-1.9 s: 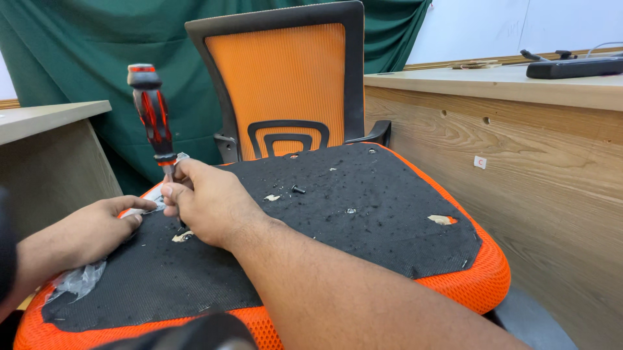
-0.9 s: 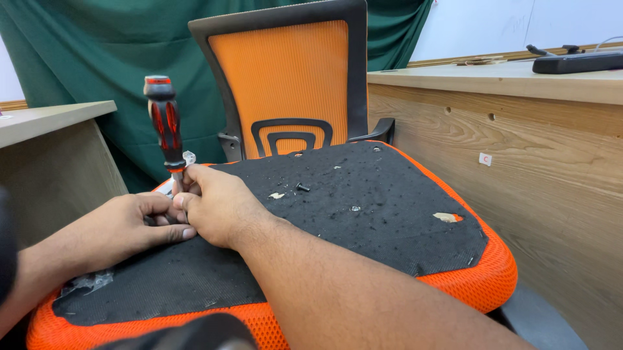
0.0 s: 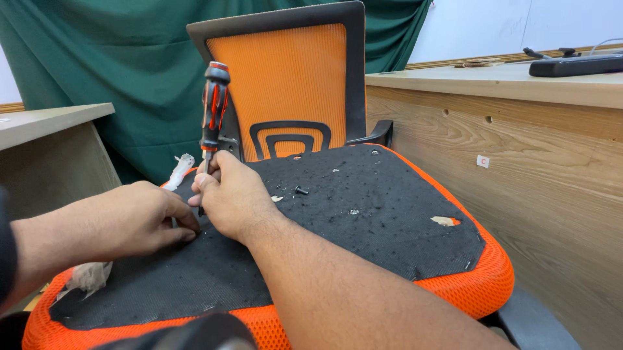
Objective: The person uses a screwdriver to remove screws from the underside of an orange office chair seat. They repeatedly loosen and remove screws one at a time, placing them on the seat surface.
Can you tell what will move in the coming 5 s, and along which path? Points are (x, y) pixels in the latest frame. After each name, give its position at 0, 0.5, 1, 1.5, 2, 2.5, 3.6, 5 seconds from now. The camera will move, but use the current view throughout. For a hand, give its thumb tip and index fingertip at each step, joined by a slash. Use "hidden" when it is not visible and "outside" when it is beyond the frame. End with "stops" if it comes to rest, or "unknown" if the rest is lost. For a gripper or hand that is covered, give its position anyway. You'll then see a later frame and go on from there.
red and black screwdriver: (210, 139) (227, 130) (213, 141) (215, 137) (217, 138) (219, 138) (223, 139) (203, 160)
left hand: (189, 239)/(194, 234) (193, 235)/(198, 231) (189, 243)/(205, 230) (203, 235)/(214, 223) (196, 238)/(201, 228) (197, 242)/(204, 231) (201, 232)/(213, 223) (198, 228)/(192, 233)
right hand: (201, 174)/(198, 178) (214, 164)/(210, 163) (211, 175)/(211, 176) (210, 170)/(205, 170) (213, 172)/(207, 171) (217, 173)/(211, 173) (216, 172)/(211, 173) (187, 177)/(204, 170)

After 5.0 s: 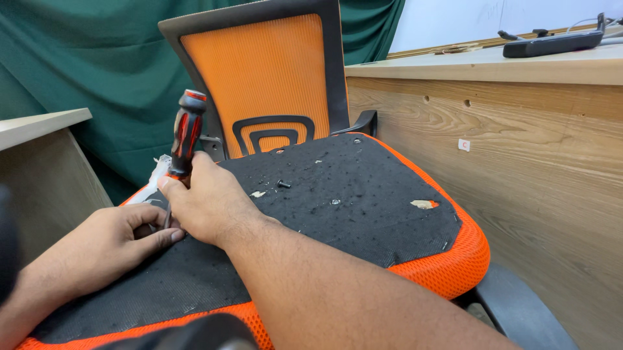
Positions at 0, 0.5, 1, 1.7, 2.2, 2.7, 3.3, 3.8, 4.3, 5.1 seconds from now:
red and black screwdriver: (181, 163) (166, 160) (157, 160) (161, 163) (159, 161) (161, 162) (150, 163) (150, 162) (142, 164) (148, 162)
left hand: (182, 232)/(177, 238) (175, 234)/(172, 235) (179, 233)/(169, 236) (173, 215)/(179, 213) (175, 214)/(174, 221) (173, 207)/(178, 212) (169, 205)/(172, 206) (167, 205)/(169, 208) (166, 207)/(165, 209) (169, 200)/(172, 211)
right hand: (165, 182)/(183, 173) (153, 180)/(166, 172) (146, 187)/(152, 174) (147, 186)/(156, 172) (155, 182)/(163, 157) (162, 179)/(161, 167) (161, 180)/(167, 162) (163, 179)/(164, 165) (165, 178)/(164, 174) (163, 176)/(163, 179)

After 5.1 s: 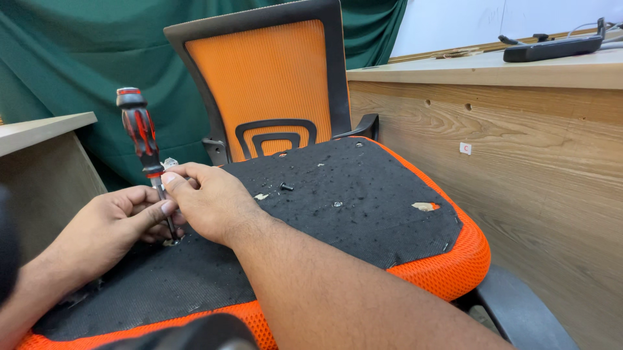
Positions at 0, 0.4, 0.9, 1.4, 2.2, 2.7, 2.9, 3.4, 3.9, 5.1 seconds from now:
red and black screwdriver: (151, 164) (154, 162) (159, 160) (155, 160) (140, 162) (155, 161) (144, 164) (137, 164) (140, 167) (192, 152)
left hand: (172, 202)/(175, 213) (171, 201)/(179, 208) (171, 201)/(179, 206) (171, 200)/(172, 207) (160, 200)/(175, 200) (166, 205)/(176, 204) (169, 203)/(167, 205) (164, 202)/(163, 203) (172, 206)/(179, 216) (112, 180)/(136, 196)
right hand: (166, 178)/(166, 180) (169, 177)/(168, 179) (171, 179)/(168, 179) (169, 177)/(167, 179) (167, 178)/(169, 180) (169, 177)/(165, 179) (167, 177)/(169, 179) (164, 186)/(166, 192) (165, 183)/(165, 191) (181, 174)/(193, 192)

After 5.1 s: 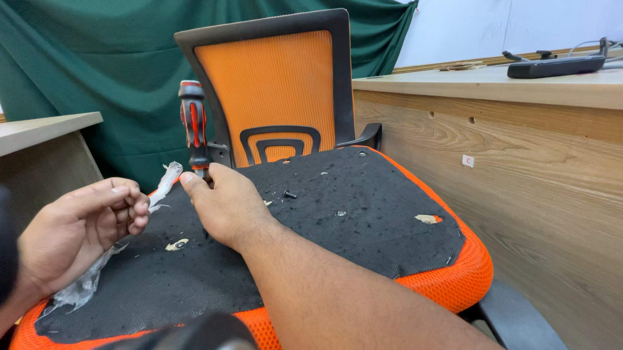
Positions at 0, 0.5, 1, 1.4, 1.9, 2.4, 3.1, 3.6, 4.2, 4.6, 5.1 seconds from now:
red and black screwdriver: (199, 157) (168, 187) (207, 168) (225, 187) (220, 187) (214, 186) (220, 184) (302, 149) (280, 158) (297, 155) (296, 129)
orange chair seat with black underside: (278, 241) (278, 241) (278, 241) (265, 245) (255, 244) (251, 244) (253, 242) (250, 244) (246, 244) (260, 245) (237, 246)
left hand: (119, 182)/(141, 198) (169, 216)/(181, 219) (189, 236)/(192, 231) (174, 249)/(176, 245) (158, 252)/(174, 238) (156, 248)/(165, 233) (180, 255)/(173, 252) (177, 230)/(155, 252) (232, 226)/(212, 245) (246, 229)/(240, 230) (299, 227)/(304, 211)
right hand: (188, 178)/(198, 197) (172, 206)/(185, 203) (201, 191)/(218, 201) (226, 192)/(238, 213) (218, 191)/(230, 212) (215, 190)/(225, 212) (219, 190)/(230, 211) (305, 151)/(315, 179) (285, 163)/(304, 198) (300, 159)/(311, 191) (303, 155)/(296, 150)

